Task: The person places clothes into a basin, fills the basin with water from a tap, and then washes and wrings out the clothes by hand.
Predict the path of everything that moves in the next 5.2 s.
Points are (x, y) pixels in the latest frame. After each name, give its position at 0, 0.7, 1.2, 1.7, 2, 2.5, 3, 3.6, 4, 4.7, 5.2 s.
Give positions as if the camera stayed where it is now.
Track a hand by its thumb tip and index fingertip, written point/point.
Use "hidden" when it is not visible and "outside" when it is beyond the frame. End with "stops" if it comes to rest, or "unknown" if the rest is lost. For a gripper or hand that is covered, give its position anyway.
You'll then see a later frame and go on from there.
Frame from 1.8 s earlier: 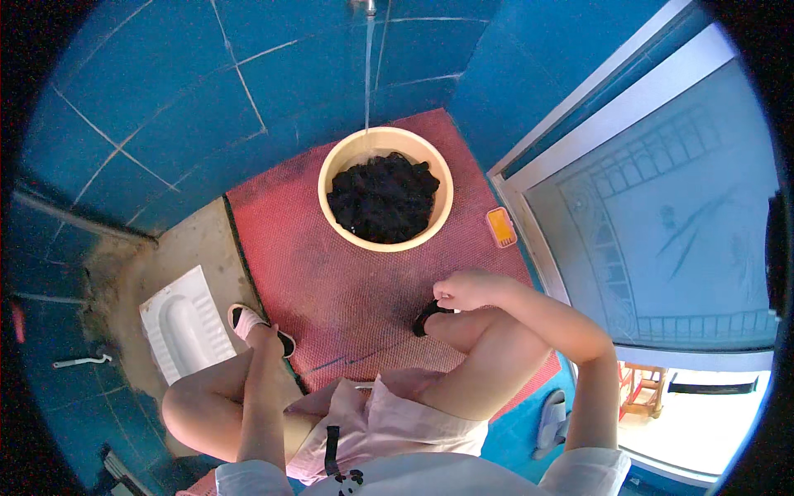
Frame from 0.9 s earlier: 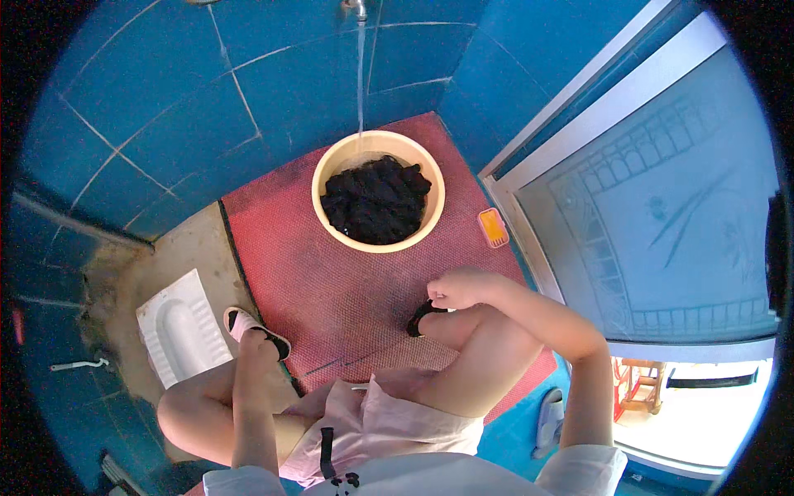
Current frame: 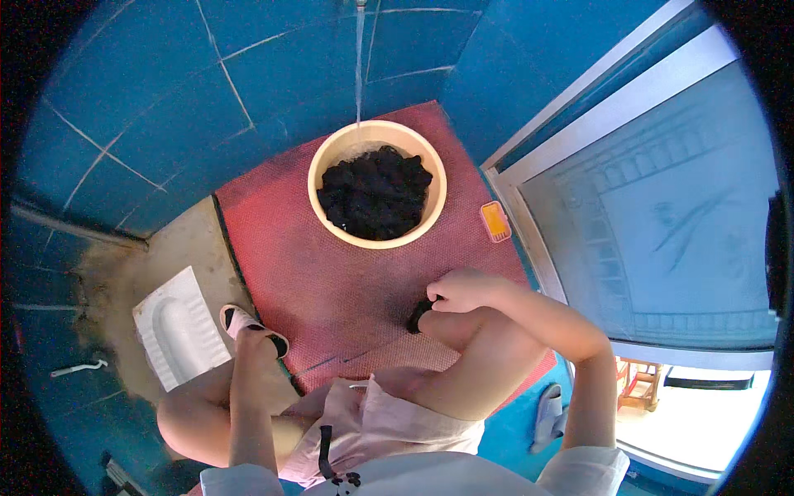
chrome tap: (361, 2) (361, 2) (361, 2) (361, 2) (361, 2) (361, 2) outside outside outside stops
left hand: (271, 337)/(272, 331) (254, 345)/(252, 347) (263, 331)/(268, 343) (250, 340)/(258, 342) (243, 343)/(249, 350) (246, 345)/(255, 350) (248, 344)/(251, 343) (246, 342)/(251, 349) (251, 350)/(254, 347) (248, 343)/(253, 349) (254, 351)/(251, 346)
right hand: (434, 309)/(434, 301) (423, 314)/(422, 304) (434, 314)/(432, 305) (428, 305)/(428, 297) (408, 224)/(407, 215) outside outside outside outside outside outside

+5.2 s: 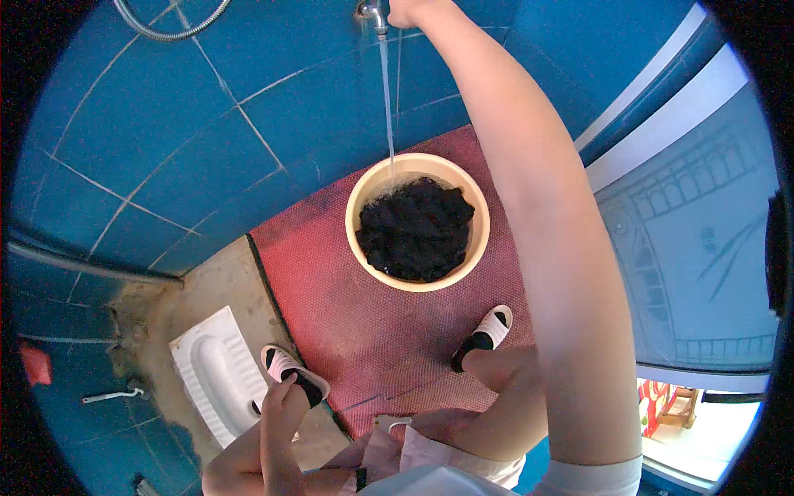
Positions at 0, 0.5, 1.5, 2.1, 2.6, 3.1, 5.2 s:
black trousers: (416, 229) (416, 229) (416, 229) (416, 229) (416, 229) (416, 229) (398, 305)
left hand: (295, 394)/(293, 388) (294, 392)/(295, 390) (289, 390)/(295, 395) (292, 391)/(294, 393) (292, 393)/(295, 393) (285, 397)/(290, 399) (383, 290)/(371, 276)
right hand: (373, 7)/outside (396, 10)/outside unknown

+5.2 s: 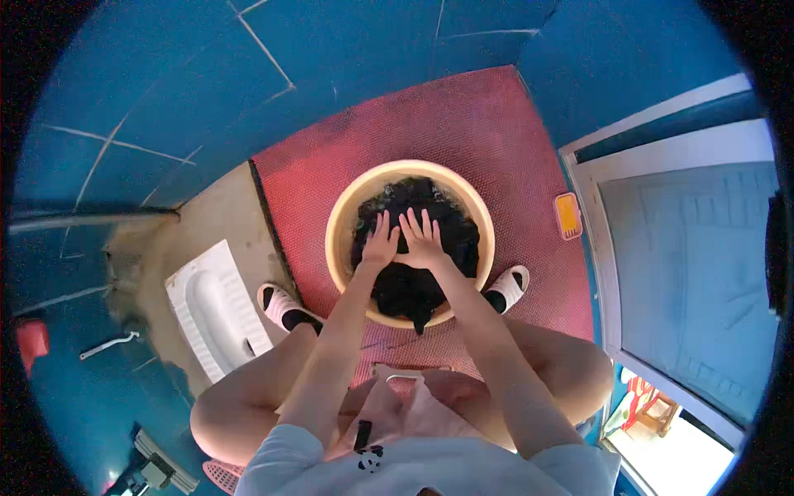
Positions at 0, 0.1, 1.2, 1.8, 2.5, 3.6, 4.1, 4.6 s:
black trousers: (413, 250) (412, 255) (409, 238) (417, 240) (377, 244) (347, 116) (374, 94) (393, 247)
left hand: (398, 228)/(386, 211) (392, 225)/(384, 210) (390, 260)/(383, 257) (375, 217)/(372, 211) (334, 206)/(359, 200) unknown
right hand: (392, 261)/(403, 216) (387, 252)/(398, 210) (404, 289)/(410, 271) (406, 300)/(415, 287) (395, 222)/(377, 179) (494, 59)/(490, 27) outside (454, 239)/(452, 215)

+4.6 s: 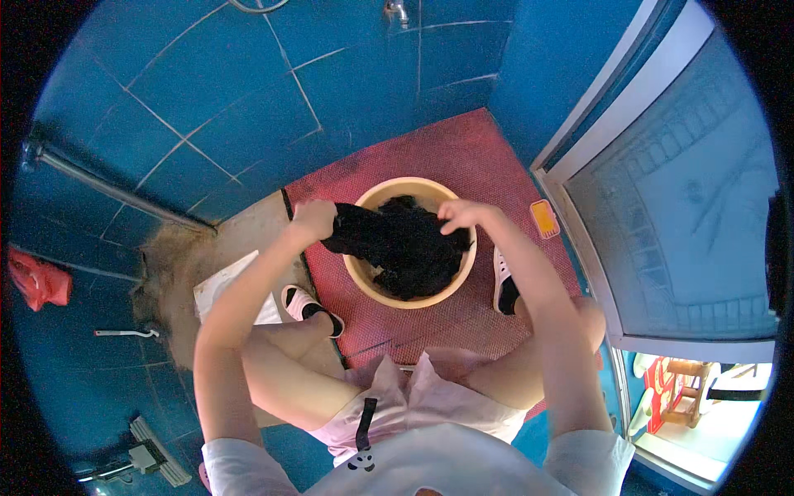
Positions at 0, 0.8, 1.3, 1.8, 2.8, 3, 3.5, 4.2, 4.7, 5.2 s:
black trousers: (395, 236) (391, 238) (390, 218) (393, 219) (405, 245) (406, 253) (409, 260) (402, 260) stops
left hand: (324, 226)/(332, 222) (312, 238)/(335, 226) (307, 211)/(327, 192) (304, 220)/(327, 205) (375, 242)/(382, 222) (381, 247)/(387, 229) (378, 246)/(376, 232) (381, 238)/(370, 230) (396, 239)/(400, 217) (398, 258)/(383, 230)
right hand: (444, 235)/(442, 219) (446, 218)/(445, 203) (463, 189)/(452, 180) (480, 193)/(476, 182) (422, 225)/(416, 207) (419, 224)/(419, 216) (426, 232)/(426, 216) (425, 239)/(430, 231) (405, 239)/(420, 234) (413, 233)/(414, 215)

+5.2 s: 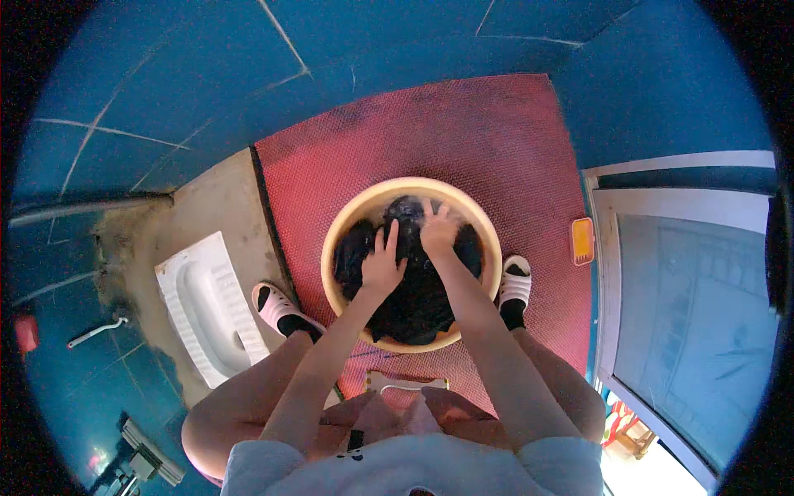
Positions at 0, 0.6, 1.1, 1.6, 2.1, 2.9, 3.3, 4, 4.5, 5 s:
black trousers: (408, 260) (402, 266) (407, 298) (432, 269) (409, 248) (402, 252) (422, 248) (402, 278) (395, 263) (417, 321)
left hand: (404, 259)/(389, 221) (316, 250)/(322, 233) (232, 240)/(269, 218) (324, 240)/(368, 211) (364, 248)/(372, 222) (364, 237)/(375, 217) (324, 241)/(336, 242) (284, 269)/(256, 263) (265, 204)/(270, 199) (404, 302)/(403, 234)
right hand: (425, 218)/(430, 196) (485, 254)/(479, 234) (583, 250)/(554, 257) (528, 235)/(489, 216) (452, 242)/(452, 214) (438, 226)/(436, 207) (487, 236)/(476, 231) (518, 226)/(529, 217) (519, 221)/(528, 186) (433, 290)/(423, 248)

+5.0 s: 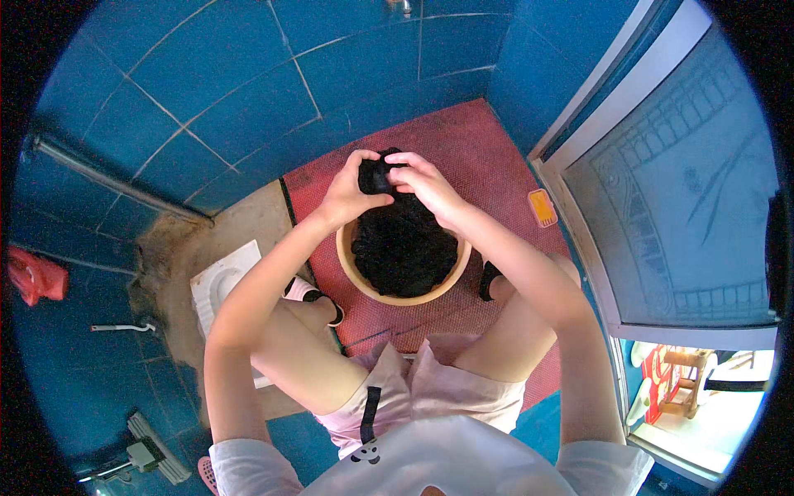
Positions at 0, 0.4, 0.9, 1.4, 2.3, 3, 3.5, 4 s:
black trousers: (395, 211) (387, 196) (378, 175) (382, 210) (387, 188) (372, 134) (391, 93) (371, 87)
left hand: (385, 200)/(378, 157) (356, 184)/(374, 153) (328, 155)/(338, 131) (349, 145)/(366, 154) (394, 147)/(378, 123) (368, 100)/(381, 96) (400, 43)/(405, 31) outside
right hand: (394, 173)/(388, 160) (420, 180)/(415, 148) (404, 159)/(405, 145) (376, 148)/(381, 148) (406, 115)/(398, 122) (386, 180)/(394, 119) (361, 185)/(385, 148) (379, 209)/(390, 187)

